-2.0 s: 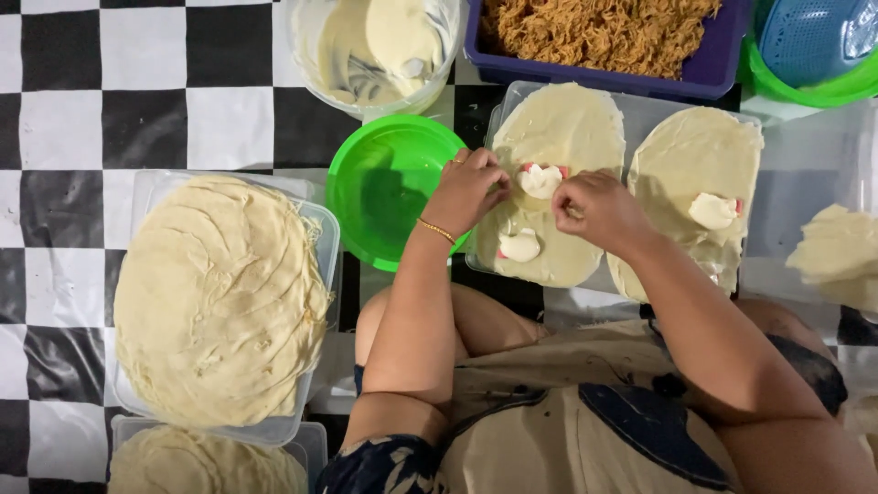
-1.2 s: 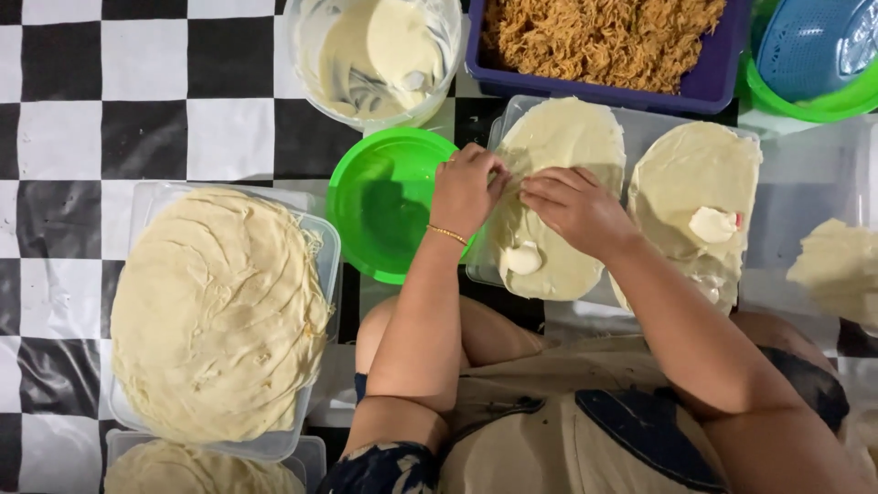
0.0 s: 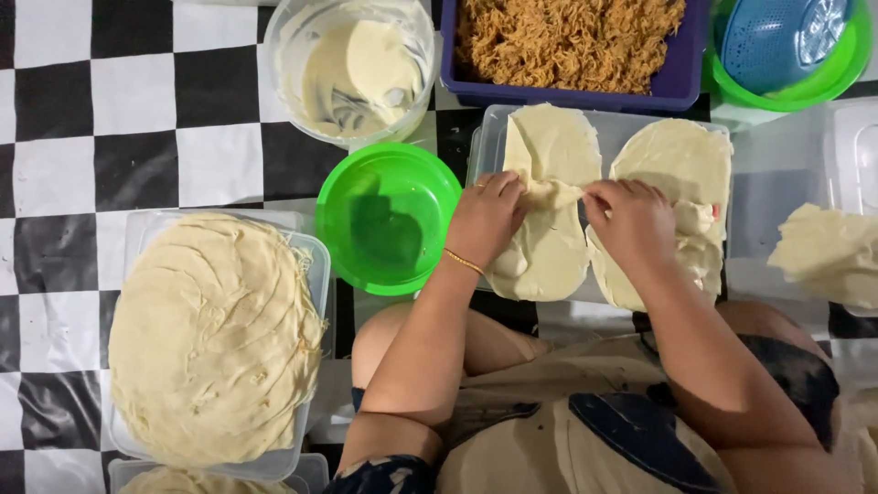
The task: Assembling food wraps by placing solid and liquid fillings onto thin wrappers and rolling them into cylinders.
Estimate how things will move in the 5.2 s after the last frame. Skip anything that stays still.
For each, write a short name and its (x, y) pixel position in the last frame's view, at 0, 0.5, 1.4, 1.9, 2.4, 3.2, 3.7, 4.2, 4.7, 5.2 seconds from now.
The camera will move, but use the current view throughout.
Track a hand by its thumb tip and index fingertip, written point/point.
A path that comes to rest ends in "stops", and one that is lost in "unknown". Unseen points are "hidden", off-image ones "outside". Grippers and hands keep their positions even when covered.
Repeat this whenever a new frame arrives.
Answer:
thin pale wrapper with filling: (551, 165) (543, 156) (538, 156) (538, 154) (542, 134) (539, 115) (564, 132) (628, 246) (823, 415) (835, 404)
left hand: (522, 211)/(520, 191) (518, 213)/(520, 177) (521, 183)/(519, 162) (515, 167)/(510, 152) (530, 135)/(520, 134) (520, 104)/(525, 98) (551, 131)/(569, 108) (537, 216)/(631, 193) (732, 344)/(761, 378) (653, 362)/(645, 349)
right hand: (587, 199)/(587, 195) (550, 198)/(548, 177) (548, 192)/(551, 169) (553, 177)/(550, 154) (553, 153)/(549, 130) (561, 115)/(561, 98) (571, 122)/(579, 86) (622, 333)/(667, 220) (834, 439)/(817, 401) (852, 406)/(838, 392)

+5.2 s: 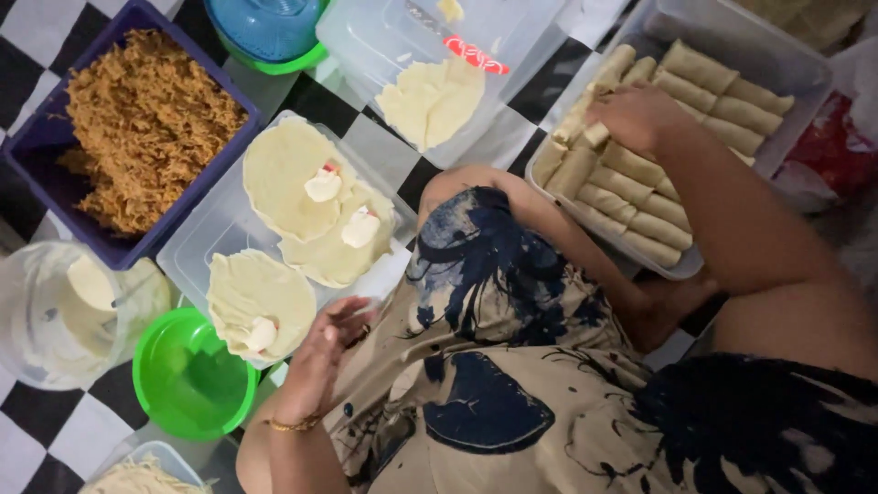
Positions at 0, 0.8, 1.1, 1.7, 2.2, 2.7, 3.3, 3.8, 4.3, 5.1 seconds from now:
thin pale wrapper with filling: (261, 305) (261, 305) (245, 314) (232, 311) (258, 301) (246, 308) (251, 304) (245, 295) (240, 285) (242, 269)
left hand: (328, 325)/(356, 301) (259, 383)/(243, 380) (268, 368)/(259, 370) (249, 349)/(226, 345) (245, 351)/(241, 351) (277, 351)/(247, 340) (271, 345)/(253, 338) (246, 320)/(237, 321) (236, 315)/(230, 309) (220, 282)/(214, 275)
right hand: (605, 121)/(595, 118) (303, 343)/(285, 335) (279, 355)/(278, 352) (239, 370)/(225, 380) (317, 308)/(300, 294) (264, 331)/(258, 332) (273, 341)/(261, 331) (256, 320)/(249, 317) (249, 299)/(235, 292) (238, 268)/(232, 260)

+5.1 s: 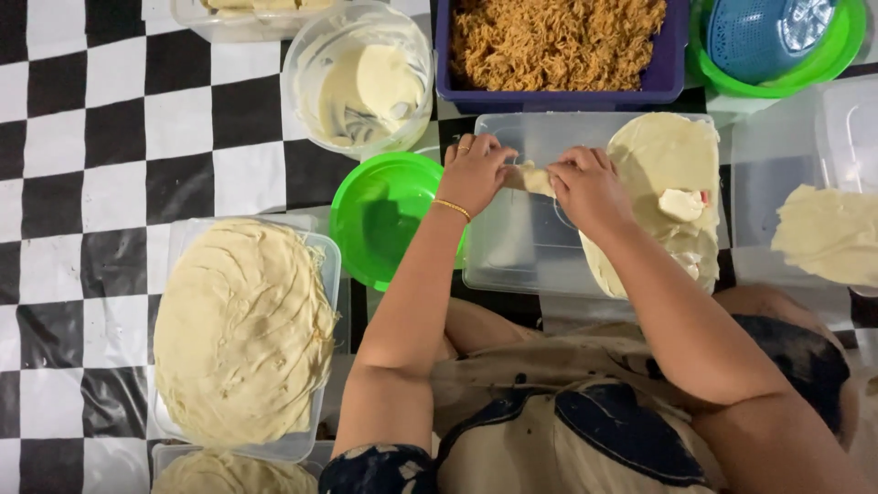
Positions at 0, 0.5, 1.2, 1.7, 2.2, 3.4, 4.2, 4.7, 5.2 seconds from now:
thin pale wrapper with filling: (530, 178) (533, 149) (612, 283) (670, 315) (759, 323) hidden hidden hidden hidden
thin pale wrapper with filling: (667, 173) (667, 173) (667, 173) (667, 173) (667, 173) (667, 173) (635, 187) (631, 189) (641, 190)
left hand: (512, 171)/(512, 160) (511, 164)/(517, 141) (530, 243)/(611, 235) (568, 293)/(683, 279) (802, 387)/(806, 323) (584, 298)/(587, 286) (604, 218)/(599, 213) (587, 211)/(583, 204) (603, 226)/(602, 223)
right hand: (551, 182)/(551, 172) (551, 158)/(549, 138) (627, 371)/(635, 253) (663, 374)/(703, 286) (744, 357)/(743, 325) outside (667, 210)/(669, 204) (637, 230)/(633, 225) (701, 227)/(696, 204)

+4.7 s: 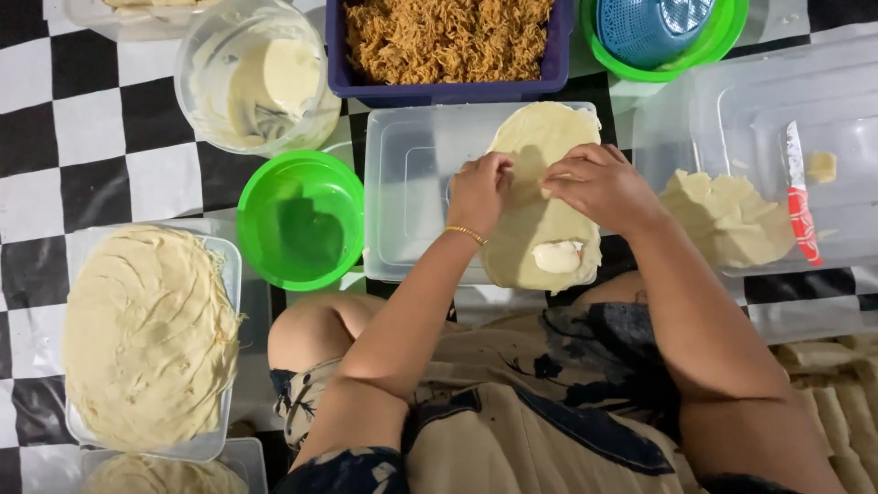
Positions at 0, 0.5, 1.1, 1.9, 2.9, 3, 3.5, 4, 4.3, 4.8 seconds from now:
thin pale wrapper with filling: (542, 151) (555, 152) (554, 144) (545, 139) (540, 113) (541, 114) (529, 98) (545, 83) (572, 183) (592, 323)
left hand: (511, 177)/(508, 171) (521, 189)/(520, 186) (552, 200)/(549, 163) (542, 174)/(536, 159) (523, 136)/(528, 117) (524, 146)/(525, 119) (505, 110)/(499, 99) (521, 118)/(521, 78) (526, 157)/(579, 147) (482, 256)/(584, 240)
right hand: (549, 190)/(545, 185) (620, 186)/(614, 164) (586, 169)/(576, 166) (567, 163)/(573, 147) (561, 125)/(548, 115) (561, 135)/(547, 114) (555, 95)/(550, 89) (559, 98)/(556, 63) (575, 169)/(579, 126) (553, 386)/(596, 268)

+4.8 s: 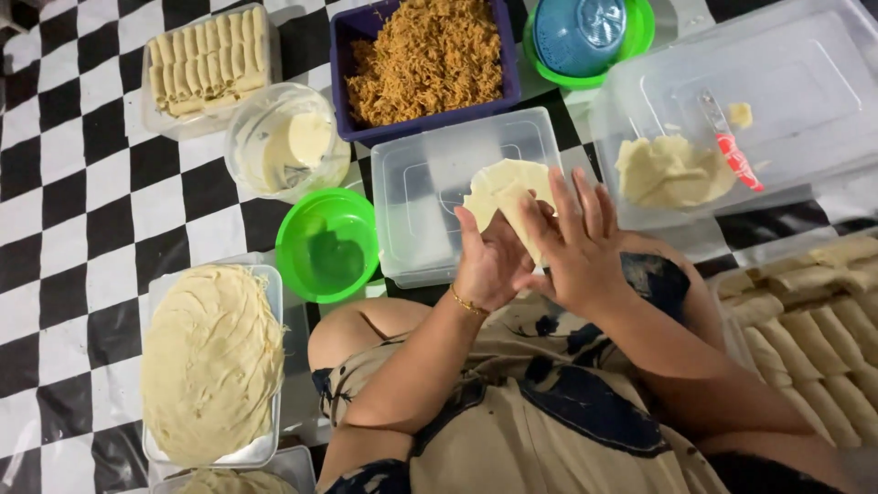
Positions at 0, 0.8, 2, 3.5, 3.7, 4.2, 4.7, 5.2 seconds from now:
thin pale wrapper with filling: (524, 224) (799, 293) hidden hidden hidden hidden hidden hidden
thin pale wrapper with filling: (503, 188) (503, 188) (518, 222) (532, 210) (529, 209) (518, 208) (513, 207) (520, 206)
left hand: (449, 209)/(528, 190) (601, 282)/(617, 295) (517, 268)/(508, 266) (532, 248)/(531, 244) (537, 260)/(531, 232) (529, 256)/(518, 241) (526, 247)/(520, 246) (532, 253)/(524, 234)
right hand: (513, 292)/(527, 193) (782, 285)/(784, 273) (563, 266)/(566, 258) (583, 227)/(591, 223) (567, 225)/(568, 220) (545, 233)/(546, 233) (523, 218)/(534, 216) (534, 216)/(542, 212)

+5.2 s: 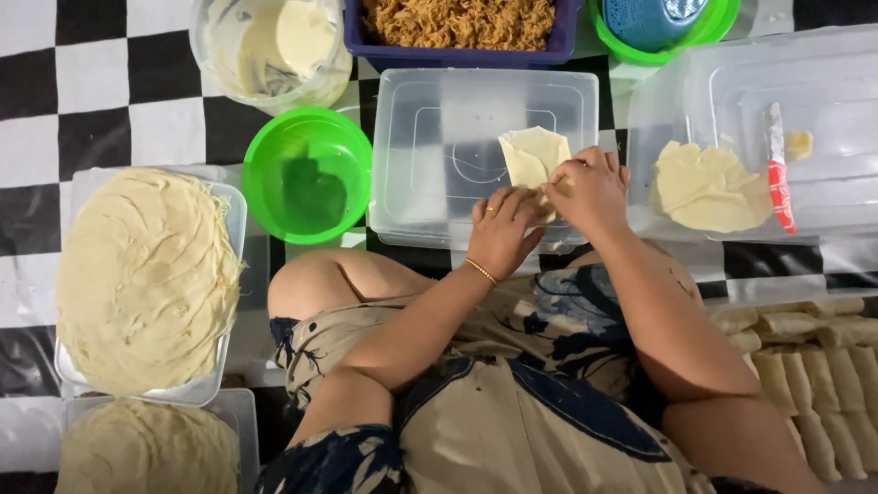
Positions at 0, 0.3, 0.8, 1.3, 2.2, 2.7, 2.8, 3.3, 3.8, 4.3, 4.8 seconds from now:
thin pale wrapper with filling: (536, 172) (538, 177) (540, 179) (537, 174) (539, 175) (535, 160) (541, 163) (557, 203) (561, 245) (771, 326) (773, 340)
left hand: (541, 229)/(538, 207) (542, 228)/(541, 195) (540, 224)/(537, 193) (532, 212)/(522, 188) (521, 192)/(523, 177) (511, 161)/(517, 147) (518, 170)/(523, 155) (540, 215)/(571, 183) (487, 205)/(574, 218) (658, 348)/(655, 365) (533, 270)/(539, 278)
right hand: (550, 187)/(559, 185) (561, 221)/(560, 197) (563, 221)/(566, 197) (559, 199)/(559, 183) (560, 190)/(554, 173) (564, 150)/(559, 148) (567, 158)/(557, 151) (570, 179)/(569, 148) (543, 304)/(567, 228) (798, 337)/(768, 308) (791, 354)/(780, 329)

